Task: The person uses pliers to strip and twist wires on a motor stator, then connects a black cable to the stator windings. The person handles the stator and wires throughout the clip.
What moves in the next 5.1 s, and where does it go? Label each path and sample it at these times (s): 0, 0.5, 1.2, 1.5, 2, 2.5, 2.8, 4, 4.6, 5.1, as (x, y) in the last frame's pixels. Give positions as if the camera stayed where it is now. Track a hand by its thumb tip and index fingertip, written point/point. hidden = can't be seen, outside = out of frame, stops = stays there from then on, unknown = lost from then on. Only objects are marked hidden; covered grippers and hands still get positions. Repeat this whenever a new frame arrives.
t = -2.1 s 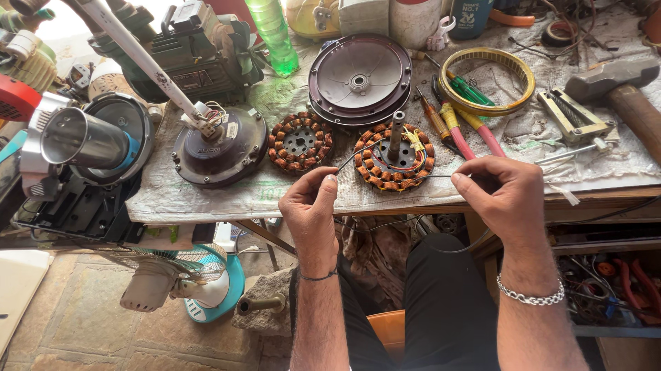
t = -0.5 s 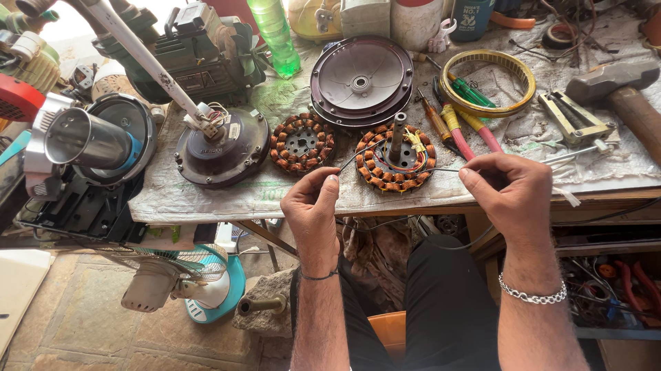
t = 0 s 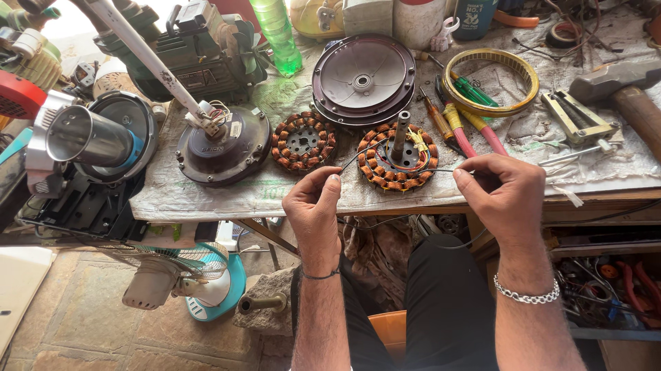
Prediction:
black cable with plug: (444, 170) (446, 171) (447, 170) (448, 170) (447, 171) (447, 171) (448, 171) (424, 132) stops
right hand: (459, 171)/(462, 166) (462, 172)/(465, 169) (463, 171)/(467, 167) (464, 171)/(468, 167) (464, 173)/(467, 169) (466, 172)/(469, 168) (466, 171)/(469, 168) (439, 132)/(442, 134) stops

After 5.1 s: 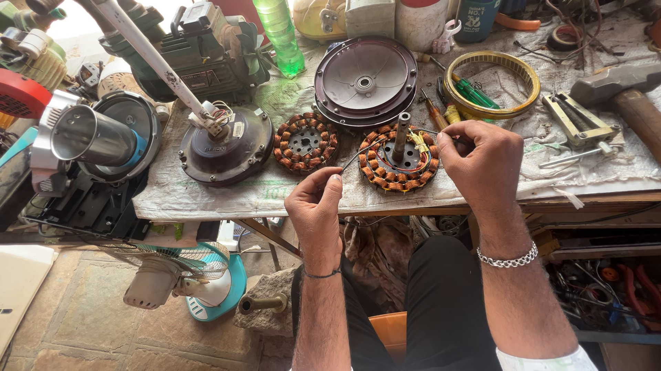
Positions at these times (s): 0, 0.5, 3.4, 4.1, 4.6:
black cable with plug: (428, 133) (461, 237) (374, 190) (486, 209) (430, 257)
left hand: (337, 178)/(337, 170) (333, 190)/(344, 180) (374, 176)/(380, 163) (517, 236)/(498, 227) (417, 202)/(398, 233)
right hand: (442, 133)/(445, 134) (512, 138)/(507, 115) (649, 10)/(640, 7) (529, 50)/(505, 75) (539, 153)/(530, 134)

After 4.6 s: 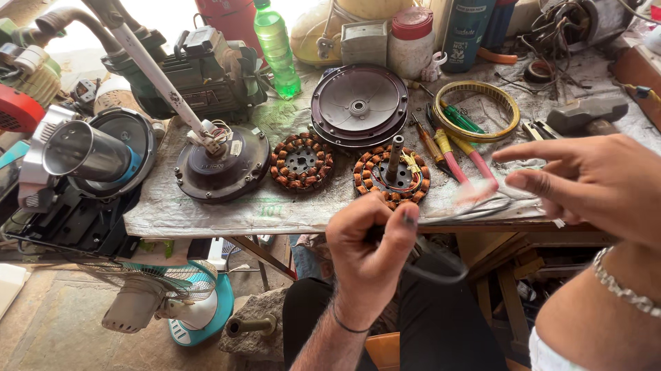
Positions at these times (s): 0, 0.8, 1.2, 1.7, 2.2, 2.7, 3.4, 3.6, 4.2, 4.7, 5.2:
black cable with plug: (429, 253) (401, 213) (443, 208) (616, 175) (541, 33) (520, 72) stops
left hand: (414, 210)/(396, 240) (280, 176)/(324, 190) (326, 169)/(364, 219) (334, 211)/(353, 187) (413, 221)/(349, 144) (396, 214)/(347, 137) (377, 191)/(356, 150) (373, 187)/(358, 151) (371, 189)/(365, 161) (369, 188)/(369, 177) (371, 189)/(372, 182)
right hand: (519, 169)/(510, 153) (433, 233)/(431, 236) (465, 208)/(473, 225) (594, 167)/(578, 161) (549, 57)/(573, 51) (422, 159)/(400, 133) (395, 161)/(391, 144) (397, 163)/(394, 147) (396, 180)/(405, 159) (381, 183)/(384, 172) (393, 174)/(393, 163)

